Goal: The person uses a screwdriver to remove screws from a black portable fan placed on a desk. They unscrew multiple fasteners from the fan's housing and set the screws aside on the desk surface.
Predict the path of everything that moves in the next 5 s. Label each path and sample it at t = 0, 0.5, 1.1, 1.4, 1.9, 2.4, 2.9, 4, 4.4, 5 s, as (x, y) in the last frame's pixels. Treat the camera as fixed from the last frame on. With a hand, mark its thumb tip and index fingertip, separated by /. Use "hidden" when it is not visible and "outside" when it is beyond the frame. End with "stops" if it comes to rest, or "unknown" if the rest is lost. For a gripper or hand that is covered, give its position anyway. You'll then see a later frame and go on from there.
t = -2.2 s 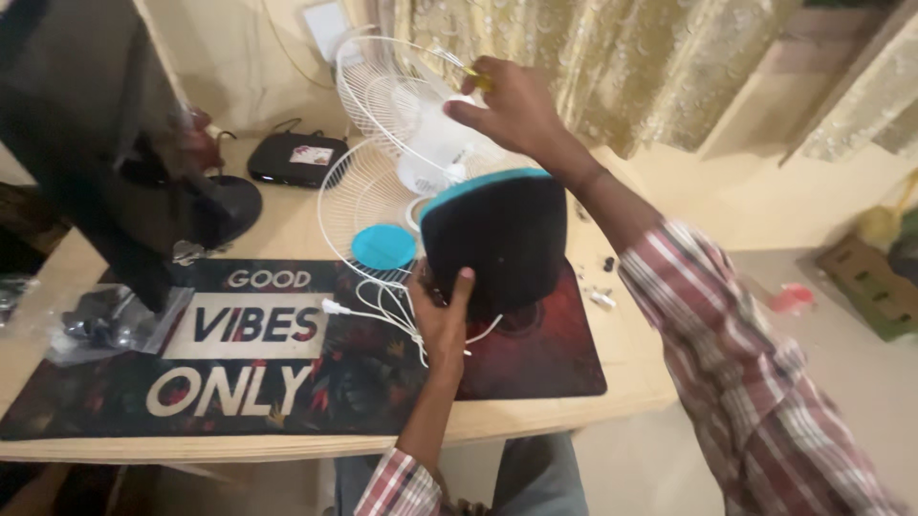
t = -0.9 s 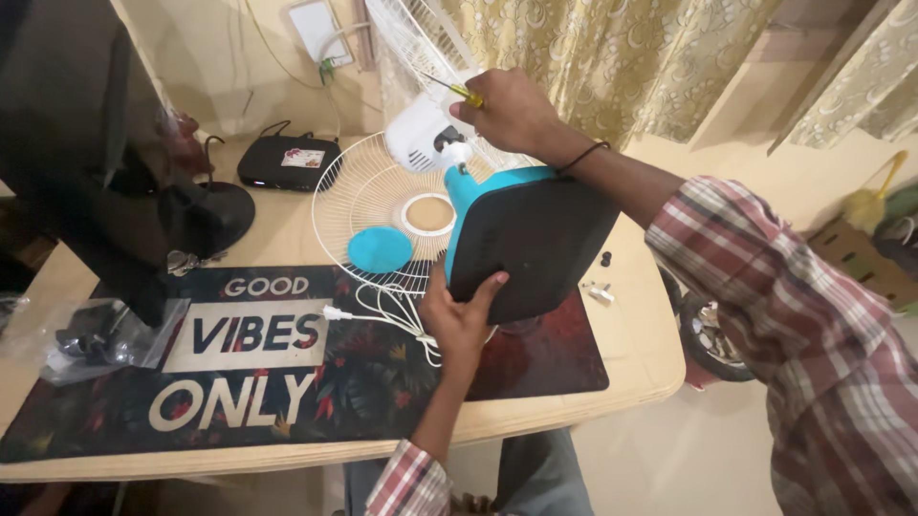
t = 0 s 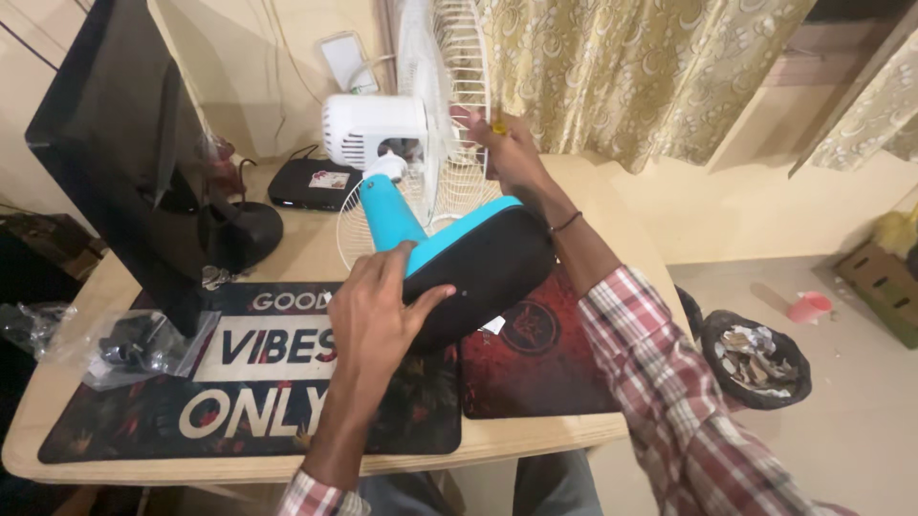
white and turquoise table fan with black base: (423, 222) (432, 206) (463, 222) (467, 234) (469, 245) (476, 244) (458, 250) (495, 217) (507, 220) (489, 225)
yellow-handled screwdriver: (498, 129) (531, 155) (562, 211) (560, 229) (584, 231) (575, 290) (553, 277) (601, 227) (608, 255) (548, 275)
left hand: (452, 288)/(410, 243) (456, 268)/(437, 213) (498, 266)/(507, 220) (508, 287)/(518, 243) (511, 298)/(522, 268) (548, 280)/(551, 230) (449, 322)/(384, 301) (534, 207)/(532, 180) (541, 223)/(553, 195) (507, 208)/(511, 177)
right hand: (472, 118)/(453, 119) (515, 137)/(491, 136) (549, 198)/(519, 197) (540, 226)/(519, 240) (571, 234)/(561, 251) (543, 279)/(560, 215) (522, 268)/(516, 232) (586, 205)/(569, 199) (578, 246)/(590, 247) (562, 285)/(535, 267)

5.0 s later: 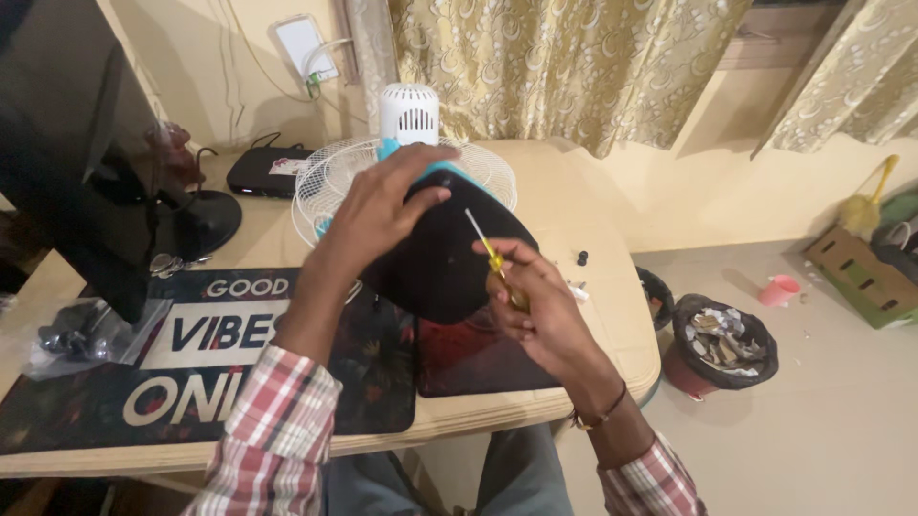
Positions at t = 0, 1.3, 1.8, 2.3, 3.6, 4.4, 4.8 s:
white and turquoise table fan with black base: (430, 208) (423, 211) (425, 211) (440, 211) (448, 209) stops
yellow-handled screwdriver: (493, 258) (473, 225) (474, 224) (506, 220) (514, 195) (537, 197) (551, 261)
left hand: (447, 190)/(451, 158) (454, 193)/(449, 158) (459, 195)/(451, 157) (488, 199)/(469, 156) (498, 197)/(478, 157) (505, 197)/(476, 157) (493, 204)/(482, 134)
right hand: (507, 267)/(481, 250) (486, 220)/(454, 209) (487, 222)/(458, 212) (513, 220)/(490, 221) (554, 216)/(527, 177) (550, 219)/(530, 176) (546, 269)/(539, 252)

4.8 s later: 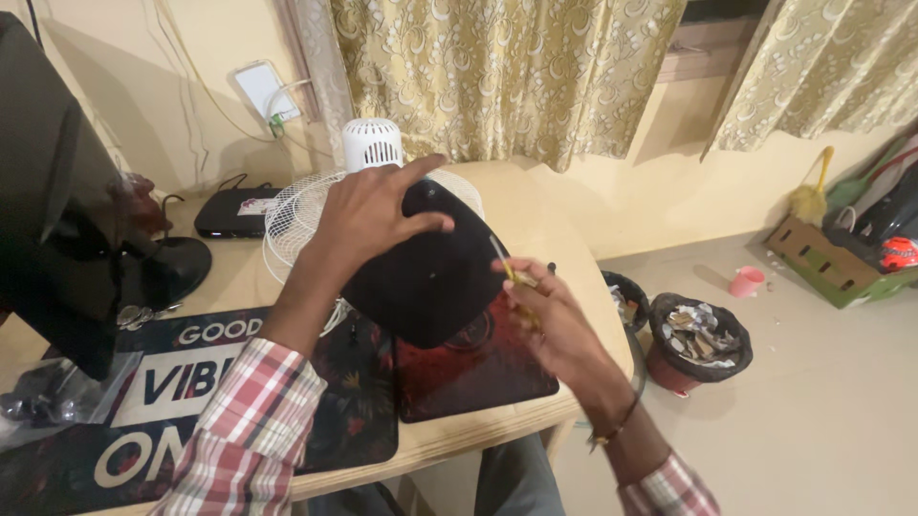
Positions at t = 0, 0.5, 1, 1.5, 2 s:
yellow-handled screwdriver: (512, 277) (455, 248) (451, 245) (453, 244) (483, 227)
left hand: (448, 227)/(433, 161) (438, 237)/(424, 187) (439, 242)/(424, 190) (439, 238)/(428, 191) (467, 234)/(451, 188)
right hand: (508, 284)/(500, 269) (466, 242)/(439, 252) (461, 235)/(437, 246) (463, 234)/(441, 242) (489, 223)/(475, 245)

